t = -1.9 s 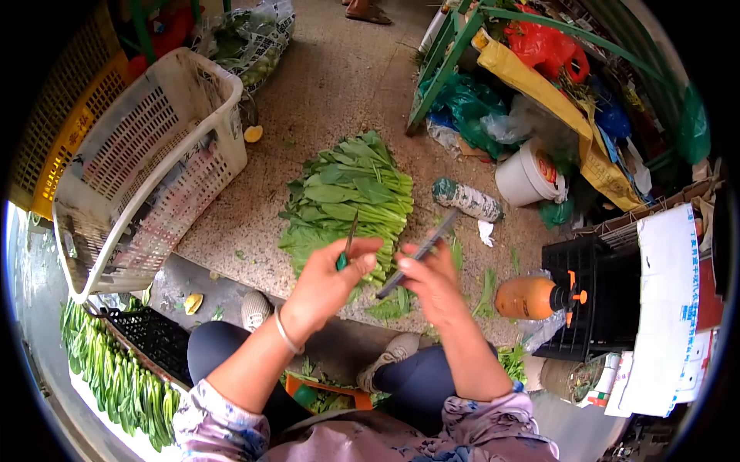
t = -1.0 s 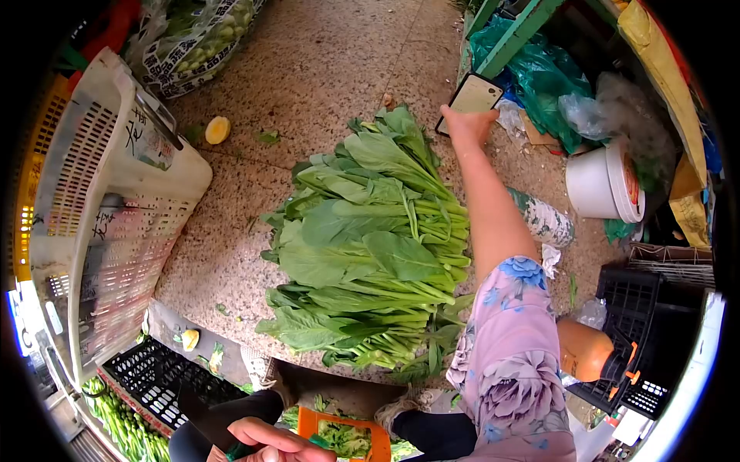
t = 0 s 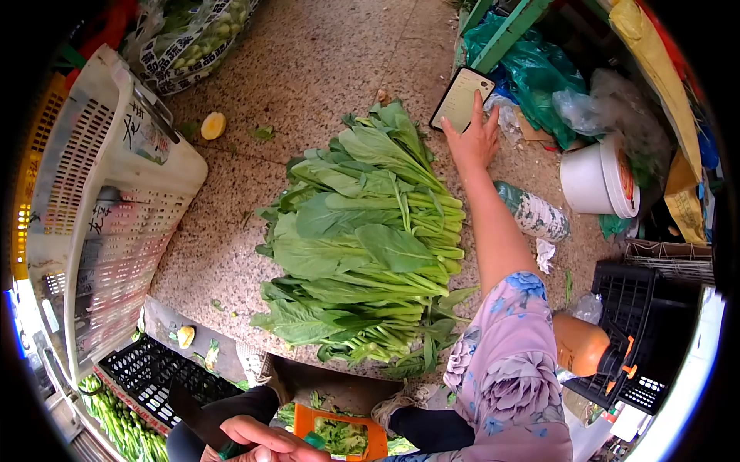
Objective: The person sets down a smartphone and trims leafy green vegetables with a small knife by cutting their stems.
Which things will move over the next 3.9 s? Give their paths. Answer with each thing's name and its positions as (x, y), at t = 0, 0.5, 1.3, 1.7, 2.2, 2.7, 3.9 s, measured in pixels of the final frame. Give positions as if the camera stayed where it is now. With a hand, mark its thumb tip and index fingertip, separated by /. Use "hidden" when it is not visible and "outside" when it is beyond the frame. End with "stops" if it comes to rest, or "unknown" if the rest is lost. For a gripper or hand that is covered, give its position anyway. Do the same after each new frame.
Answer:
small knife with green handle: (209, 458) outside outside (406, 434) (394, 329) (404, 449) (379, 403)
bunch of leafy green stalks: hidden hidden hidden hidden (351, 354) (368, 446) (324, 443)
right hand: (447, 122)/(481, 93) (474, 179)/(512, 152) outside (397, 428)/(394, 418) (369, 328)/(383, 321) (386, 444)/(389, 423) (387, 377)/(381, 375)

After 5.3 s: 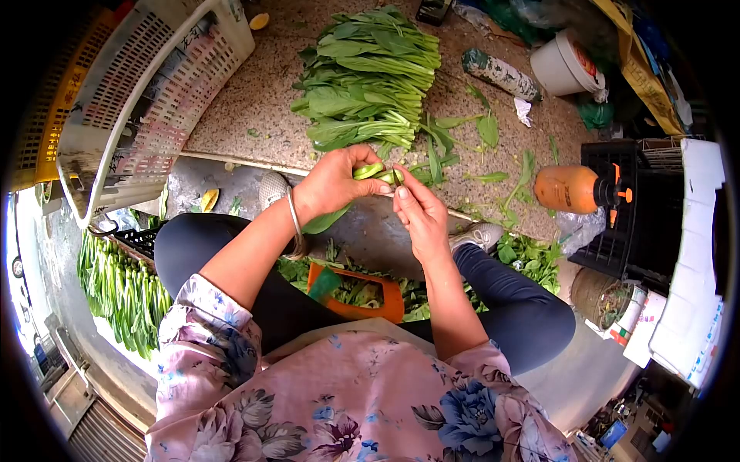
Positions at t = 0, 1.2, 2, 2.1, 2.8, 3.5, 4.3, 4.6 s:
small knife with green handle: (398, 188) (428, 118) (434, 167) (428, 184) (412, 200) (411, 206) (395, 194) (425, 176)
bunch of leafy green stalks: (345, 194) (332, 200) (319, 193) (318, 189) (318, 187) (330, 200) (334, 191) (328, 185)
left hand: (384, 189)/(378, 176) (374, 167)/(372, 168) (380, 215)/(385, 202) (374, 219)/(384, 207) (369, 205)/(380, 189) (382, 182)/(375, 178) (371, 190)/(362, 186) (365, 186)/(357, 181)
right hand: (401, 189)/(395, 170) (417, 112)/(422, 112) (421, 138)/(420, 136) (414, 155)/(414, 152) (392, 193)/(392, 190) (402, 180)/(395, 179) (379, 187)/(385, 173) (413, 170)/(422, 167)

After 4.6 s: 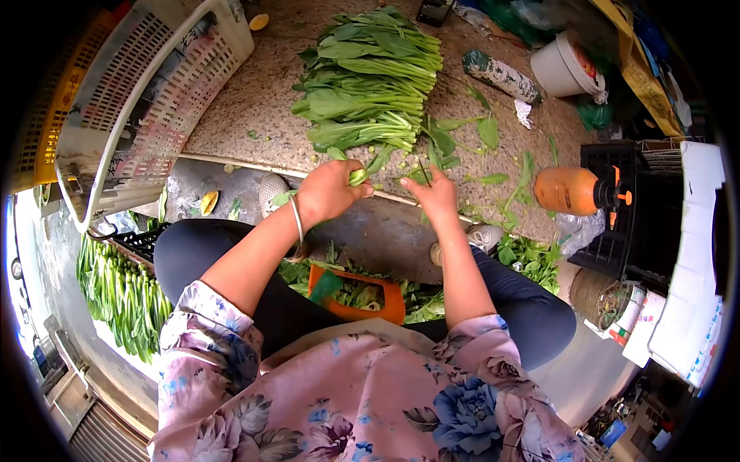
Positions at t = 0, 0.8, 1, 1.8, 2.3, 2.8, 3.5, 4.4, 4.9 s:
small knife with green handle: (427, 179) (419, 130) (421, 128) (501, 84) (430, 181) (420, 203) (435, 190) (415, 185) (402, 168)
bunch of leafy green stalks: (330, 188) (331, 198) (333, 199) (319, 187) (337, 203) (331, 202) (330, 199) (332, 205) (321, 229)
left hand: (368, 189)/(359, 184) (371, 187)/(365, 179) (372, 191)/(366, 183) (361, 168)/(355, 161) (381, 190)/(384, 163) (387, 183)/(379, 168) (377, 184)/(369, 173) (376, 194)/(371, 179) (368, 208)/(359, 195)
right hand: (414, 172)/(423, 169) (416, 99)/(424, 105) (415, 96)/(422, 101) (480, 56)/(476, 59) (407, 178)/(407, 175) (416, 176)/(402, 158) (423, 174)/(428, 156) (391, 172)/(389, 164) (382, 137)/(382, 145)

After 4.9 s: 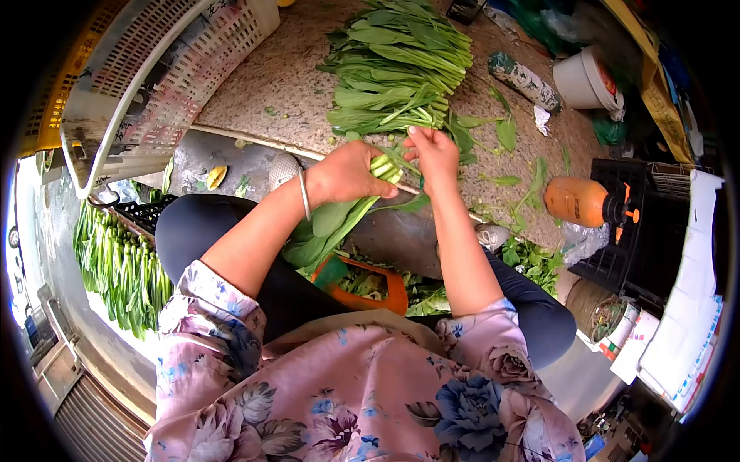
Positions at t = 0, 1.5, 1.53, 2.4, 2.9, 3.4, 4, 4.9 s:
small knife with green handle: (425, 159) (453, 133) (454, 130) (458, 139) (442, 149) (436, 150) (496, 183) (442, 135)
bunch of leafy green stalks: (340, 213) (351, 199) (351, 199) (361, 155) (366, 176) (359, 184) (358, 179) (346, 161)
left hand: (391, 195)/(382, 182) (398, 201)/(395, 187) (398, 201)/(395, 187) (408, 144)/(410, 113) (418, 154)/(416, 123) (413, 163)/(412, 136) (401, 141)/(399, 120) (378, 129)/(374, 117)
right hand: (410, 126)/(408, 134) (443, 99)/(447, 100) (444, 96)/(447, 97) (426, 136)/(436, 123) (441, 153)/(441, 124) (436, 153)/(429, 133) (508, 152)/(508, 154) (428, 132)/(436, 126)

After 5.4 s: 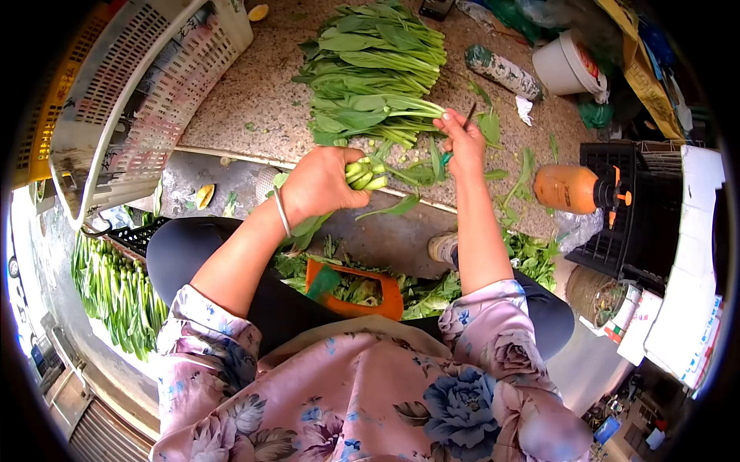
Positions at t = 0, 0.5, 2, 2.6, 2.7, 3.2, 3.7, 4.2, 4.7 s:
small knife with green handle: (459, 133) (440, 145) hidden (429, 147) (424, 162) (416, 199) (416, 176) (426, 178) (487, 156)
bunch of leafy green stalks: (325, 201) (343, 191) (334, 211) (333, 201) (335, 210) (335, 222) (335, 219) (340, 221) (334, 221)
left hand: (366, 193)/(360, 174) (388, 177)/(387, 149) (374, 186)/(376, 151) (361, 149)/(355, 141) (372, 162)/(368, 149) (384, 184)/(381, 161) (380, 192)/(383, 166) stops
right hand: (443, 116)/(445, 111) (415, 137)/(411, 121) (433, 129)/(437, 131) (412, 135)/(417, 128) (400, 145)/(403, 137) (413, 170)/(398, 153) (414, 174)/(407, 153) (397, 163)/(404, 164) (472, 141)/(478, 131)

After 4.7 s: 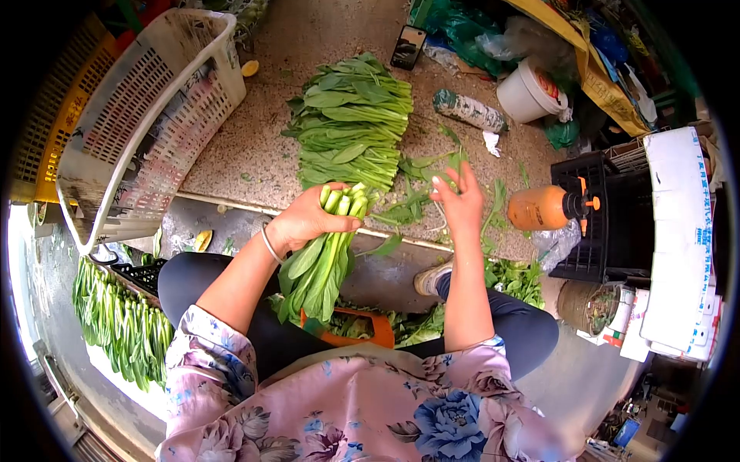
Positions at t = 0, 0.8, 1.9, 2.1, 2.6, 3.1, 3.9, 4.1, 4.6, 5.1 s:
small knife with green handle: (451, 188) (391, 212) (410, 206) (406, 212) (406, 207) (430, 202) (460, 196) (440, 204) (401, 217) (379, 202)
bunch of leafy green stalks: (323, 252) (322, 256) (336, 261) (338, 270) (335, 290) (303, 277) (82, 337) (94, 296) stops
left hand: (358, 226)/(362, 201) (363, 232)/(363, 201) (371, 206)/(373, 209) (370, 213)/(372, 222) (372, 250)/(389, 243) (321, 233)/(341, 209) (98, 319)/(84, 309) (122, 306)/(98, 303) (250, 232)/(240, 194) (346, 248)/(345, 227)
right hand: (436, 177)/(442, 168) (386, 194)/(386, 180) (377, 196)/(379, 190) (374, 207)/(376, 200) (375, 201)/(376, 189) (412, 163)/(404, 147) (445, 192)/(445, 181) (445, 207)/(445, 196) (398, 184)/(401, 188) (390, 173)/(388, 181)

